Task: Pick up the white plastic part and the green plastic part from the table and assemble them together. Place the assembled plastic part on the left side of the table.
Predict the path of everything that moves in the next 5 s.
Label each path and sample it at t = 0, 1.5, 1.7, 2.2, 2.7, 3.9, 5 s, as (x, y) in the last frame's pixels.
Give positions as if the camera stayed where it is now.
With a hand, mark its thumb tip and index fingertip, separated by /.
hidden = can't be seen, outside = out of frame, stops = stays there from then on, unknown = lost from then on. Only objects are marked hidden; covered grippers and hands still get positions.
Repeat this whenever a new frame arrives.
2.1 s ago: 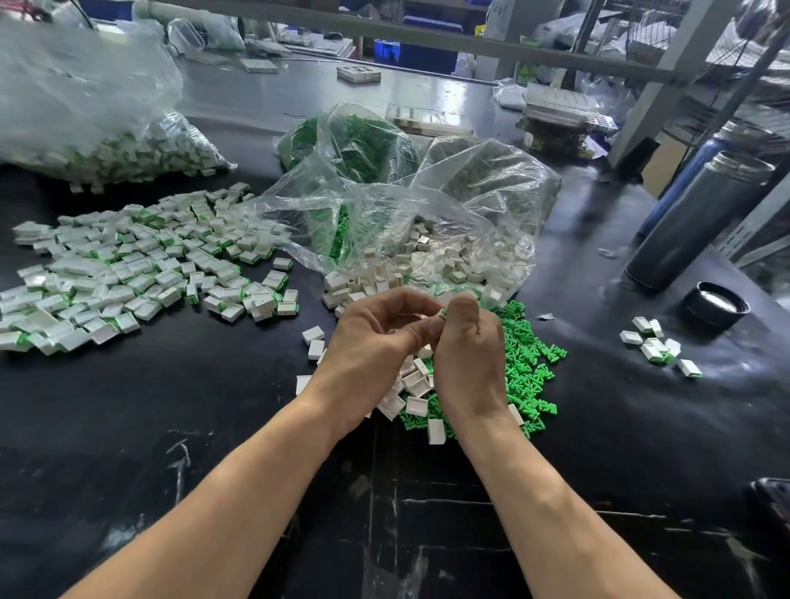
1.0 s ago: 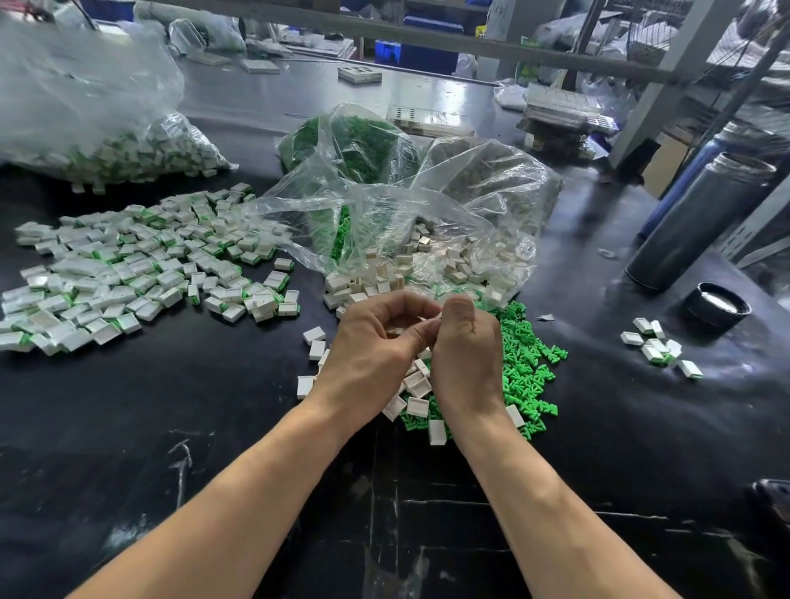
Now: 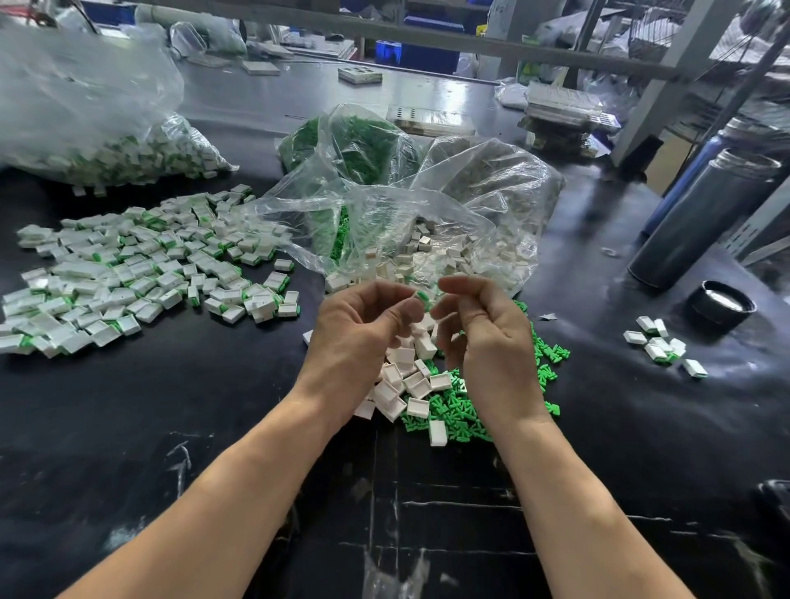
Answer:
white plastic housing: (415, 300) hidden hidden (295, 284) stops
green plastic insert: (422, 296) hidden hidden (304, 286) stops
white plastic housing: hidden hidden hidden hidden (428, 335) (412, 312) (410, 325)
left hand: (418, 304)/(419, 301) (280, 286)/(281, 274) (336, 293)/(334, 287) (437, 352)/(426, 331) (434, 339)/(430, 324) (417, 319)/(426, 302) (418, 334)/(424, 314)
right hand: (460, 301)/(439, 288) (458, 323)/(456, 322) (458, 326)/(456, 320) (444, 343)/(463, 356) (441, 341)/(457, 346) (430, 316)/(427, 308) (422, 324)/(423, 338)

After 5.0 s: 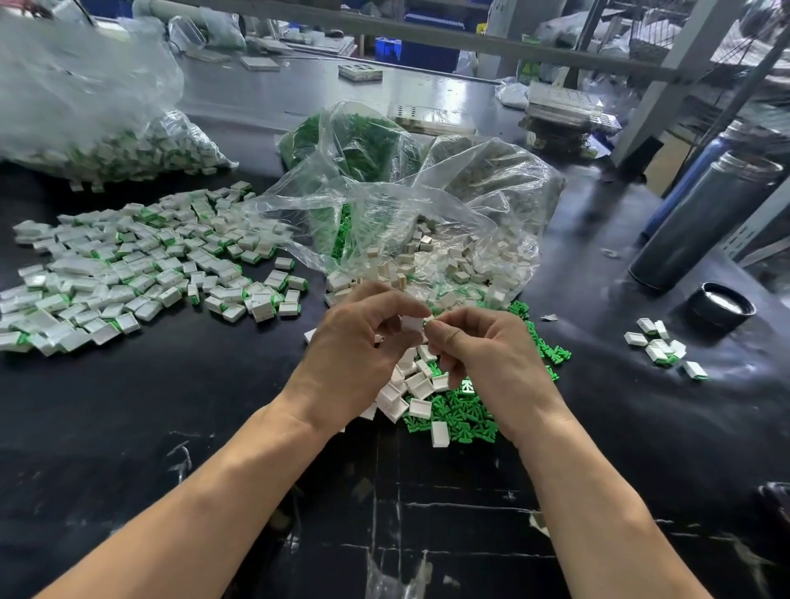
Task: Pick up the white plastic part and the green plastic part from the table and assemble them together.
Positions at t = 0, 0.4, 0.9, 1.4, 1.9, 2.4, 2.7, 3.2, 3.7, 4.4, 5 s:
white plastic housing: (412, 325) (411, 317) (415, 329) (419, 337) (419, 335) (425, 324) (421, 317) (445, 328) (438, 325) stops
green plastic insert: (428, 321) (426, 312) (427, 327) (430, 326) (433, 324) (436, 322) (430, 316) (453, 325) hidden hidden hidden
left hand: (420, 335)/(427, 314) (417, 329)/(419, 303) (413, 338)/(422, 325) (415, 340)/(428, 329) (419, 340)/(427, 327) (428, 332)/(433, 314) (418, 329)/(422, 312) (454, 340)/(450, 329) (448, 335)/(448, 328) (446, 330)/(444, 324) (445, 330)/(442, 324)
right hand: (425, 324)/(426, 338) (425, 321)/(422, 336) (422, 335)/(429, 345) (424, 342)/(433, 353) (425, 339)/(434, 351) (434, 326)/(439, 339) (443, 307)/(431, 315) (457, 287)/(402, 312) (457, 292)/(407, 322) (449, 296)/(401, 314) (445, 293)/(397, 304)

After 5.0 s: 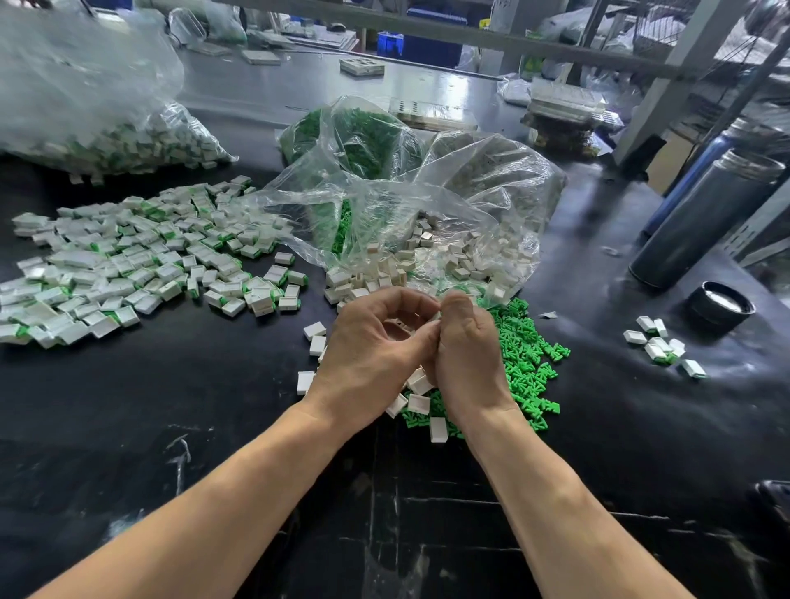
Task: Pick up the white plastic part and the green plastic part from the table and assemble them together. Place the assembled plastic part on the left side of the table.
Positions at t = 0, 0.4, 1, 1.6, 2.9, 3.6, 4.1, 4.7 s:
white plastic housing: (437, 317) (435, 317) (413, 296) (414, 306) hidden hidden hidden hidden
white plastic housing: hidden hidden hidden hidden hidden hidden (405, 297) (405, 316)
left hand: (444, 326)/(442, 320) (442, 324)/(440, 318) (418, 305)/(412, 295) (411, 318)/(418, 303) (295, 286)/(295, 271) (355, 315)/(349, 306) (389, 289)/(394, 278) (414, 318)/(430, 295)
right hand: (444, 289)/(396, 299) (444, 293)/(398, 313) (438, 291)/(433, 291) (423, 310)/(422, 304) (476, 304)/(471, 318) (452, 355)/(454, 353) (426, 314)/(433, 315) (422, 316)/(425, 317)

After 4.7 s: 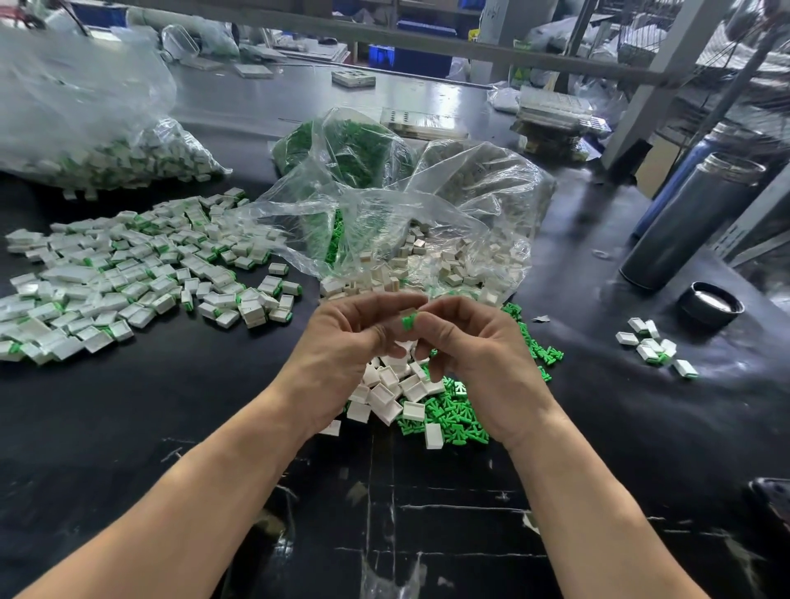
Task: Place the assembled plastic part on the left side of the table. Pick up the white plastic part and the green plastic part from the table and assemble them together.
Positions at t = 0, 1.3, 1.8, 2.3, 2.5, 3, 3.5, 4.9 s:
white plastic housing: (397, 324) (405, 313) (398, 318) (402, 328) (401, 326) (401, 310) (436, 322) (405, 314)
green plastic insert: (407, 322) (412, 310) (404, 317) (407, 327) (406, 325) (408, 308) (441, 320) (413, 309)
left hand: (407, 325)/(422, 302) (404, 324)/(409, 310) (395, 326)/(402, 318) (393, 339)/(406, 328) (386, 337)/(400, 327) (400, 316)/(401, 305) (437, 331)/(434, 325) (421, 327)/(410, 306)
right hand: (414, 323)/(417, 324) (417, 312)/(418, 309) (409, 323)/(411, 320) (409, 332)/(408, 334) (408, 334)/(407, 332) (447, 290)/(416, 314) (445, 293)/(393, 325) (418, 306)/(412, 314)

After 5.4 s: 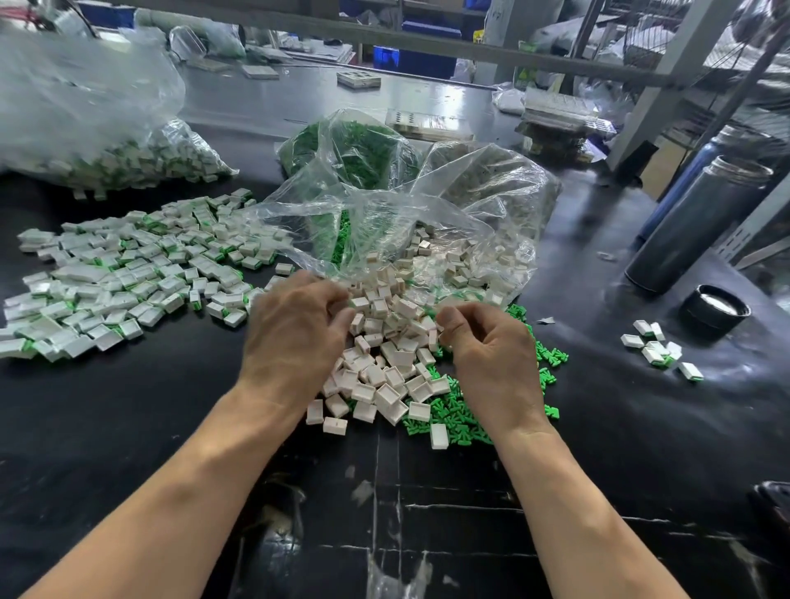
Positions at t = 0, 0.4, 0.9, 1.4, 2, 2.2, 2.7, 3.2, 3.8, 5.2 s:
white plastic housing: hidden (335, 340) (335, 340) (343, 337) (398, 299) (393, 302) (403, 311) (407, 313) (409, 318) (432, 321)
green plastic insert: hidden hidden hidden hidden (445, 302) (437, 299) (427, 301) (414, 313) (415, 318) (440, 320)
left hand: (355, 310)/(346, 292) (295, 307)/(290, 293) (335, 312)/(337, 313) (349, 332)/(338, 332) (399, 306)/(390, 294) (404, 313)/(398, 296) (410, 322)/(411, 310) (409, 323)/(412, 312) (404, 331)/(412, 316) (436, 327)/(434, 320)
right hand: (444, 306)/(438, 319) (471, 312)/(468, 328) (439, 350)/(439, 337) (430, 337)/(435, 335) (440, 306)/(444, 306) (436, 305)/(432, 295) (430, 307)/(433, 295) (419, 318)/(420, 305) (419, 323)/(418, 312) (449, 288)/(404, 346)

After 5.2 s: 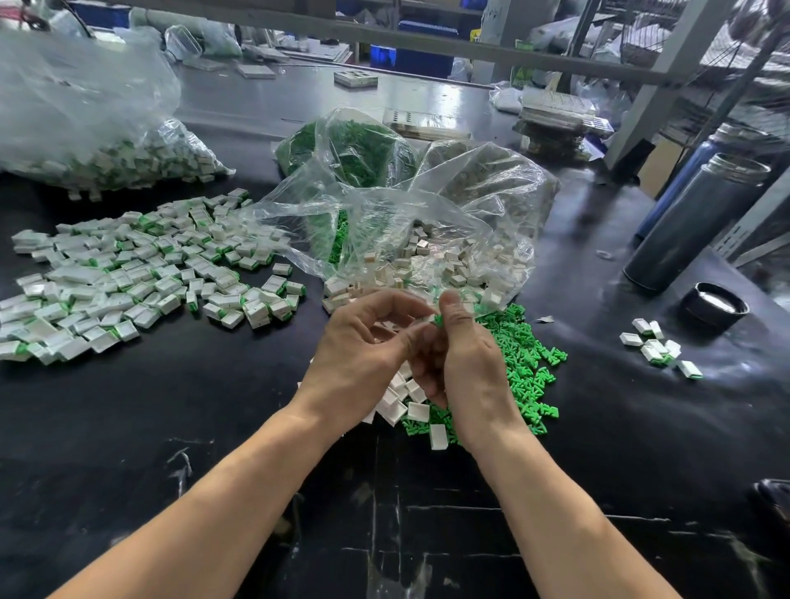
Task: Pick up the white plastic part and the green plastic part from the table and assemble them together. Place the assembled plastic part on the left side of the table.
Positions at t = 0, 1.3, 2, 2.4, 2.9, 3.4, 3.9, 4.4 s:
white plastic housing: (431, 321) (427, 320) (401, 322) hidden hidden hidden hidden hidden
green plastic insert: (438, 320) (434, 318) (409, 320) hidden hidden hidden hidden hidden
left hand: (435, 327)/(433, 320) (434, 330)/(428, 322) (413, 332)/(409, 316) (304, 308)/(299, 299) (272, 302)/(272, 289) (303, 298)/(308, 294) (300, 310)/(323, 280) (307, 310)/(338, 310)
right hand: (448, 288)/(403, 346) (451, 287)/(415, 353) (423, 312)/(421, 320) (428, 314)/(428, 328) (440, 313)/(439, 327) (454, 315)/(452, 326) (450, 319)/(451, 338) (459, 321)/(458, 335)

